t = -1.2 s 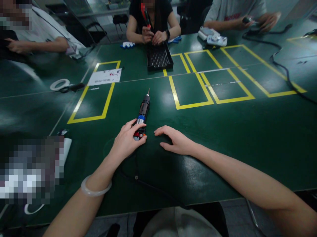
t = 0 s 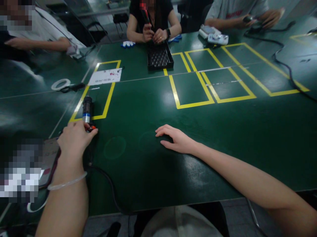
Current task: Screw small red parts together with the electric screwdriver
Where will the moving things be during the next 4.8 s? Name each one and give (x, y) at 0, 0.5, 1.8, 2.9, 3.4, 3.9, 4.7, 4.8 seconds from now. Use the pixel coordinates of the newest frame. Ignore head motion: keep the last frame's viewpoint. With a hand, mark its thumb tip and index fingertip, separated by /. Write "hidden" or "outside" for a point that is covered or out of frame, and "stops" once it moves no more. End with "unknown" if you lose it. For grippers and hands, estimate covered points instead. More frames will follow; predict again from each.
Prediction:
black electric screwdriver with blue and silver motor: (87, 115) (87, 115) (87, 115) hidden (105, 114) (145, 120) (150, 119) (150, 119)
small red part with orange wires: (93, 128) (138, 131) (155, 140) (158, 141) (160, 135) (162, 132) (161, 137) (161, 137)
left hand: (99, 127)/(89, 129) (137, 128)/(140, 127) (155, 145)/(150, 144) unknown
right hand: (162, 143)/(157, 139) (162, 141)/(157, 139) (159, 146)/(156, 139) (161, 145)/(160, 140) (162, 139)/(162, 135) (165, 135)/(163, 132) (164, 138)/(163, 136) (163, 138)/(163, 137)

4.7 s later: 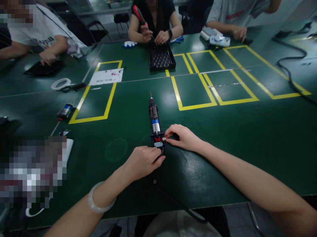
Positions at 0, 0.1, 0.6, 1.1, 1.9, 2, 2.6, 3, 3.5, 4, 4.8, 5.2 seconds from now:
black electric screwdriver with blue and silver motor: (155, 122) (155, 122) (154, 122) (152, 122) (99, 113) (93, 112) (90, 113) (90, 113) (90, 113) (90, 113) (90, 113) (100, 112)
small red part with orange wires: (164, 139) (164, 139) (159, 140) (156, 140) (101, 125) (94, 125) (84, 126) (142, 135) (159, 144) (159, 143) (161, 143) (161, 140)
left hand: (164, 157)/(157, 159) (163, 157)/(156, 160) (158, 143)/(155, 126) (156, 142)/(157, 130) (107, 126)/(103, 118) (101, 127)/(96, 119) (93, 123)/(86, 123) (142, 133)/(145, 128) (158, 148)/(162, 141) (159, 147)/(154, 146) (91, 131)/(82, 140) (117, 127)/(111, 134)
right hand: (167, 140)/(166, 138) (167, 141)/(166, 139) (165, 144)/(160, 141) (164, 148)/(156, 139) (164, 146)/(157, 141) (165, 146)/(157, 140) (165, 146)/(158, 140) (165, 144)/(158, 140) (161, 147)/(161, 145) (163, 146)/(161, 143) (164, 145)/(163, 142) (164, 143)/(163, 140)

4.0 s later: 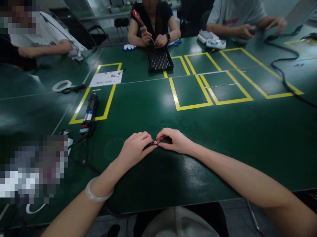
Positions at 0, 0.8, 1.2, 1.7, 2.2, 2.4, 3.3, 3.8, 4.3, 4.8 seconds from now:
black electric screwdriver with blue and silver motor: (90, 113) (90, 113) (99, 112) (135, 116) (151, 119) (151, 119) (149, 119) (111, 114) (87, 116) (86, 117)
small red part with orange wires: (157, 142) (158, 141) (158, 139) (161, 132) (161, 135) (160, 135) (151, 136) (115, 127) (92, 128) (84, 128)
left hand: (156, 146)/(152, 145) (90, 130)/(81, 139) (115, 126)/(110, 134) (152, 140)/(146, 144) (160, 151)/(154, 153) (159, 151)/(154, 154) (153, 138)/(153, 124) (119, 127)/(115, 117) (98, 128)/(86, 124) (92, 127)/(86, 128)
right hand: (160, 144)/(158, 141) (161, 144)/(160, 140) (161, 142)/(160, 139) (165, 134)/(163, 130) (164, 137)/(163, 135) (164, 136)/(161, 134) (162, 144)/(152, 136) (162, 143)/(154, 136) stops

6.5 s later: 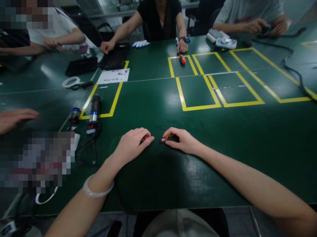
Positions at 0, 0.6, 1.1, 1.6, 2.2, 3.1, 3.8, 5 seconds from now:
black electric screwdriver with blue and silver motor: (94, 114) (96, 114) (112, 115) (153, 119) (158, 120) (157, 120) (109, 112) (95, 111)
small red part with orange wires: (163, 140) (164, 139) (164, 137) (167, 132) (167, 136) (162, 137) (111, 122) (152, 131)
left hand: (152, 138)/(148, 140) (104, 132)/(93, 143) (134, 130)/(127, 135) (163, 148)/(157, 150) (166, 152)/(159, 154) (162, 138)/(162, 123) (117, 123)/(112, 112) (153, 133)/(154, 127)
right hand: (166, 143)/(164, 139) (167, 143)/(164, 139) (167, 139)/(165, 136) (170, 135)/(168, 131) (170, 139)/(168, 136) (170, 141)/(164, 137) (171, 137)/(166, 134) (170, 137)/(165, 135)

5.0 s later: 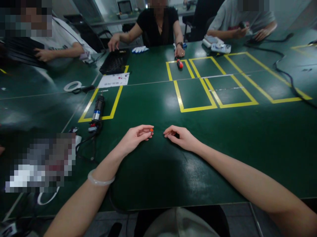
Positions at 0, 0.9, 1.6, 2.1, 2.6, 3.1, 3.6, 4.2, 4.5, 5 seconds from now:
black electric screwdriver with blue and silver motor: (97, 113) (97, 113) (98, 112) (106, 110) (136, 115) (158, 119) (157, 119) (155, 120) (154, 119) (117, 113)
small red part with orange wires: (151, 132) (162, 141) (163, 139) (163, 138) (167, 132) (167, 134) (165, 136) (157, 137) (154, 137) (119, 127)
left hand: (152, 133)/(153, 128) (161, 146)/(161, 144) (98, 131)/(90, 135) (121, 126)/(114, 130) (152, 136)/(146, 138) (165, 150)/(158, 152) (162, 151)/(156, 153) (160, 140)/(157, 124) (156, 138)/(156, 124) (123, 126)/(119, 116)
right hand: (169, 137)/(164, 135) (164, 145)/(164, 142) (166, 143)/(165, 139) (166, 142)/(166, 139) (170, 136)/(168, 133) (170, 137)/(169, 135) (167, 137)/(166, 134) (166, 141)/(160, 137) (165, 144)/(159, 138) (167, 141)/(162, 137)

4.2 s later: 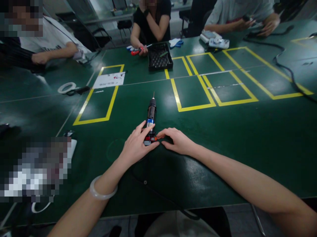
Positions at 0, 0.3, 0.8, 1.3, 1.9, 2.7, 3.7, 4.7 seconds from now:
black electric screwdriver with blue and silver motor: (150, 122) (149, 121) (112, 115) (91, 117) (91, 117) (91, 117) (92, 117) (147, 122)
small red part with orange wires: (155, 139) (151, 139) (115, 129) (95, 130) (133, 126) (159, 143) (160, 139) (163, 137)
left hand: (157, 142)/(154, 125) (153, 140)/(152, 125) (120, 128)/(115, 118) (101, 130)/(91, 126) (132, 128)/(135, 125) (158, 147)/(160, 144) (103, 135)/(94, 143) (158, 150)/(151, 151)
right hand: (164, 143)/(157, 139) (163, 146)/(156, 140) (165, 143)/(159, 139) (165, 142)/(159, 139) (165, 142)/(159, 139) (161, 147)/(161, 143) (163, 142)/(162, 139) (165, 139)/(164, 137)

